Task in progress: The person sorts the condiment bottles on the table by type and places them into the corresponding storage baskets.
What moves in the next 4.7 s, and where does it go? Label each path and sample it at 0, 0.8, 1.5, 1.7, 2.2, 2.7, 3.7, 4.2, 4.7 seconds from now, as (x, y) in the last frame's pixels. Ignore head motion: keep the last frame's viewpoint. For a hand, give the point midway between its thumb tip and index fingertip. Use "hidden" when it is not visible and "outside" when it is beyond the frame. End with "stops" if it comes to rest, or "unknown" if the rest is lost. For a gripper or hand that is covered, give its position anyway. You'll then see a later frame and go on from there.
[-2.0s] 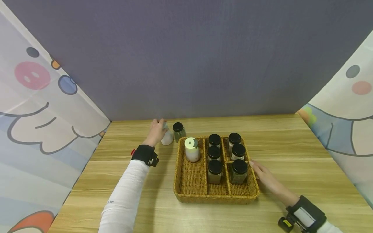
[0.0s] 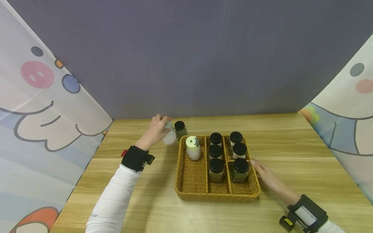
white seasoning bottle with pale blue cap: (169, 134) (174, 136) (183, 146) (185, 149) (190, 158) (192, 162) (193, 168) stops
left hand: (170, 126) (175, 129) (186, 140) (188, 144) (194, 155) (196, 161) (195, 167) stops

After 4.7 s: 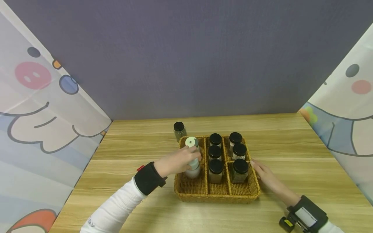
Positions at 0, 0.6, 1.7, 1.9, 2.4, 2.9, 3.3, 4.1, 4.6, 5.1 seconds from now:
left hand: (195, 168) (194, 168) (194, 161) (190, 155) (181, 142) (177, 133) (177, 129) (180, 126) stops

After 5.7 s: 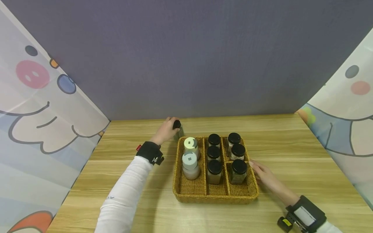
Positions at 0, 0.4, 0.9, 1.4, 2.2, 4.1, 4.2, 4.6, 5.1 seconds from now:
black-lidded glass jar of green spice: (178, 129) (179, 126) (182, 124) (191, 125) (213, 135) (250, 184) (250, 185) stops
left hand: (178, 125) (179, 119) (183, 117) (193, 118) (217, 130) (256, 187) (256, 187) (256, 189) (252, 192)

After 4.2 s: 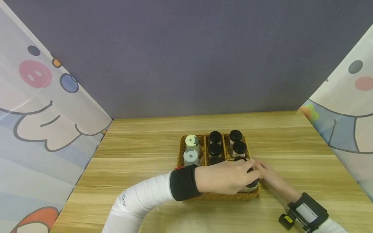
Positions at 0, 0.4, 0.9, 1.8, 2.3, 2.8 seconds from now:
left hand: (257, 184) (258, 186) (253, 189) stops

